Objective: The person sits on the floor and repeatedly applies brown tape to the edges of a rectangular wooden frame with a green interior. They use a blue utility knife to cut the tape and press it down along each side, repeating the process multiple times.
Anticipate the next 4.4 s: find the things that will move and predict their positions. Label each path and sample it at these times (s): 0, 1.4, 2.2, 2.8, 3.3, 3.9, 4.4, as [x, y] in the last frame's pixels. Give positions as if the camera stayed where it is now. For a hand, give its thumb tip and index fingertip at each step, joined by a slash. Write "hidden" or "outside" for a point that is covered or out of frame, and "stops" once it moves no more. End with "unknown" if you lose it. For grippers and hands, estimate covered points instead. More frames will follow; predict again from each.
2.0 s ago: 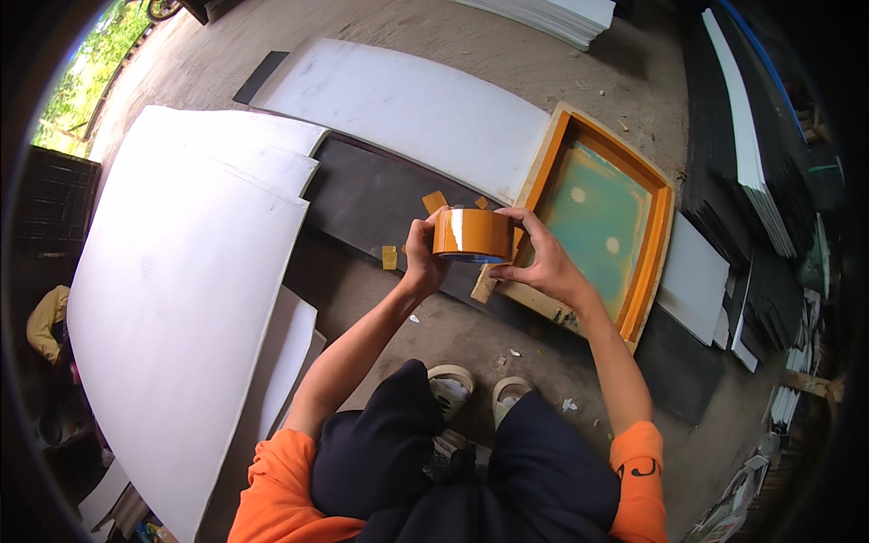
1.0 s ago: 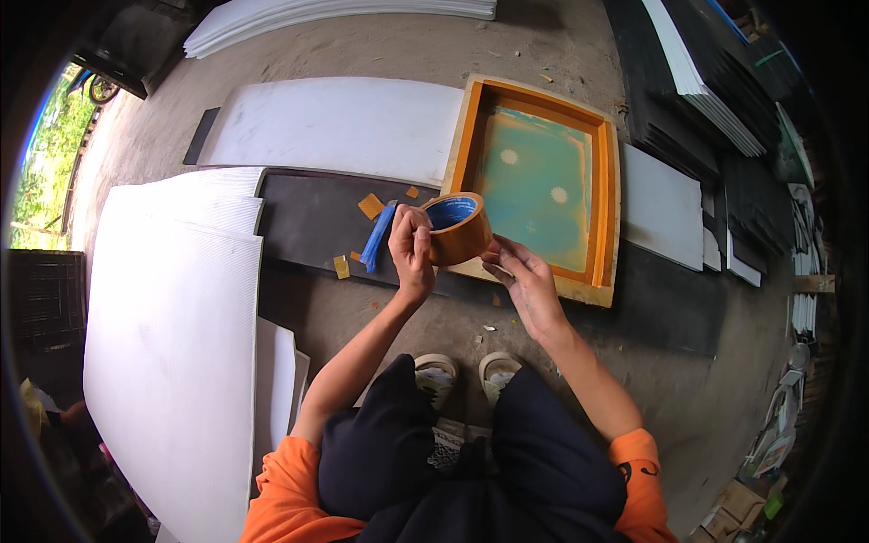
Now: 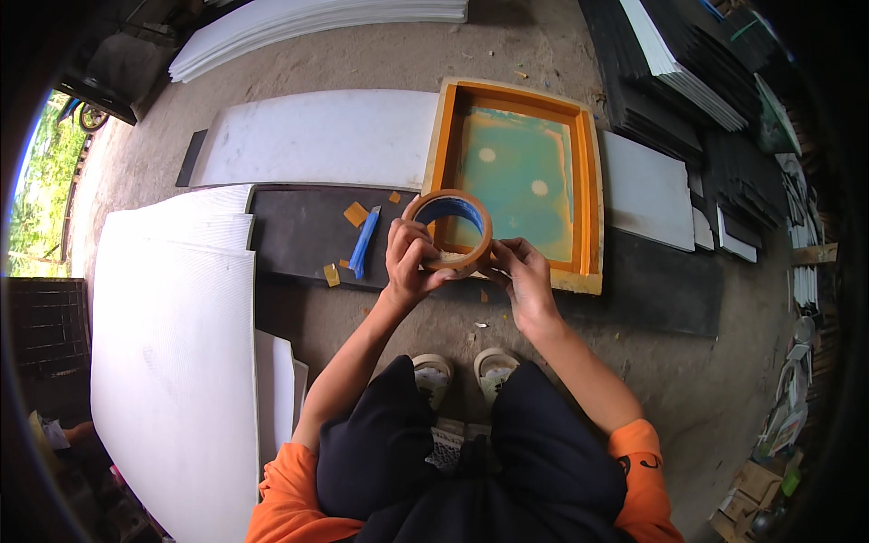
brown tape roll: [448, 233] [548, 211] [488, 248] [354, 239] [356, 235] [360, 246] [359, 251]
strip of brown tape: hidden [616, 213] [596, 222] [486, 261] [483, 257] [491, 264] [487, 263]
left hand: [465, 278]/[432, 255] [572, 252]/[510, 203] [521, 258]/[485, 219] [375, 223]/[350, 219] [375, 216]/[344, 216] [383, 233]/[365, 224] [386, 238]/[366, 231]
right hand: [498, 245]/[492, 245] [643, 215]/[629, 217] [659, 226]/[656, 223] [581, 277]/[581, 282] [580, 276]/[582, 284] [578, 281]/[582, 304] [586, 266]/[587, 286]

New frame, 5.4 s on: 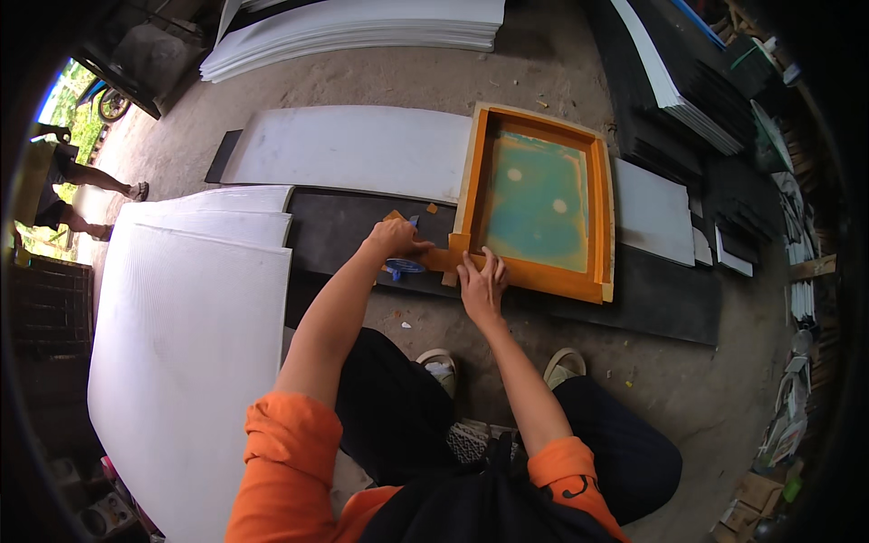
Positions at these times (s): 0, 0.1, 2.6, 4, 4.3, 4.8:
brown tape roll: [403, 258] [403, 257] [406, 254] [369, 250] [369, 226] [382, 228]
blue utility knife: [402, 250] [402, 250] [466, 298] [561, 275] [409, 252] [414, 258]
left hand: [432, 249]/[408, 239] [430, 246]/[407, 238] [465, 252]/[456, 240] [380, 228]/[370, 236] [378, 241]/[365, 232] [402, 234]/[395, 221]
right hand: [463, 269]/[472, 253] [473, 265]/[478, 253] [462, 281]/[473, 281] [565, 260]/[571, 264] [408, 248]/[420, 240] [521, 229]/[517, 221]

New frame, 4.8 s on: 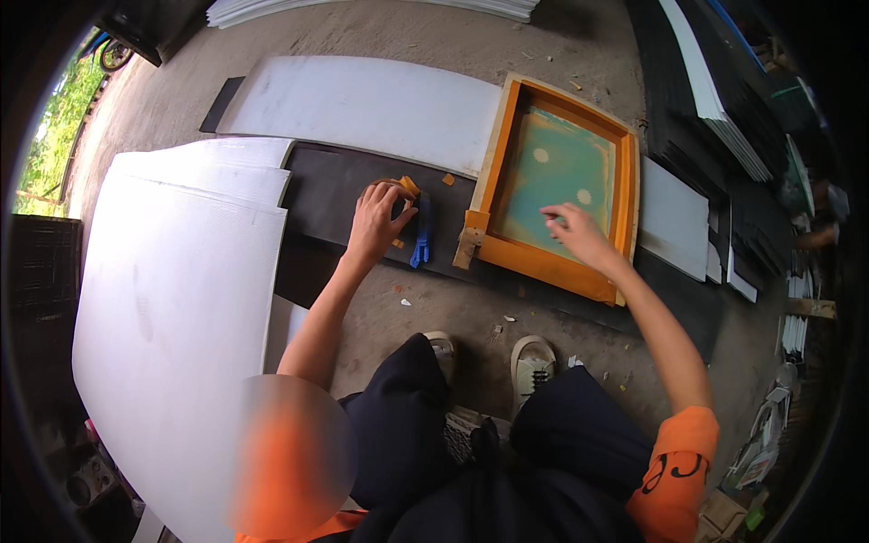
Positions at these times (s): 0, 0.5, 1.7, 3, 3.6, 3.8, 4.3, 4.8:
strip of brown tape: [543, 266] [546, 266] [690, 242] [686, 228] [662, 207] [625, 206] [572, 228] [549, 255]
left hand: [415, 210]/[408, 195] [483, 238]/[483, 225] [517, 170]/[527, 117] [501, 107]/[488, 120] [517, 111]/[505, 125] [506, 141]/[490, 151] [505, 188]/[482, 195] [488, 219]/[474, 213]
right hand: [547, 223]/[543, 212] [612, 290]/[609, 278] [741, 280]/[776, 253] [758, 271]/[776, 271] [735, 251]/[748, 258] [705, 243]/[720, 249] [641, 253]/[660, 250] [615, 274]/[632, 247]

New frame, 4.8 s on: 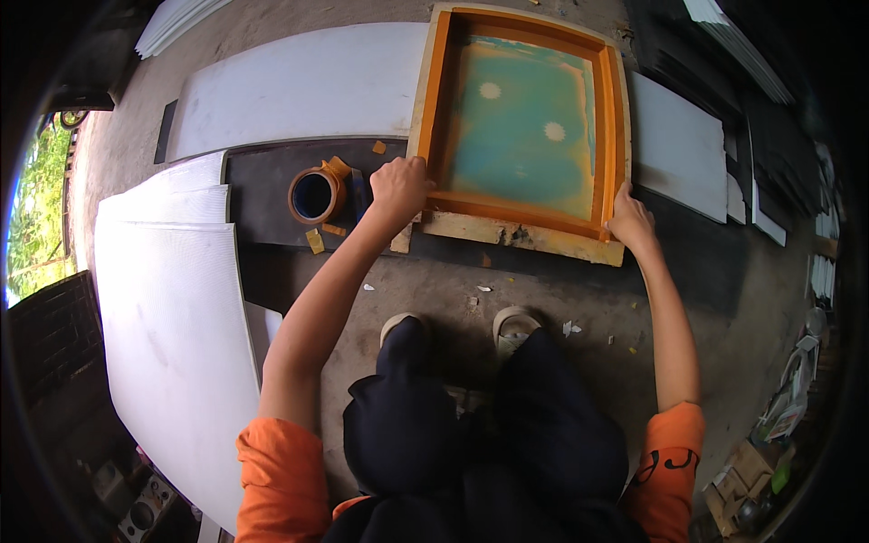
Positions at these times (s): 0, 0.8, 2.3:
left hand: [433, 183]/[415, 180] [424, 190]/[430, 187] [420, 203]/[426, 181]
right hand: [609, 222]/[627, 188] [601, 229]/[605, 197] [596, 232]/[596, 204]

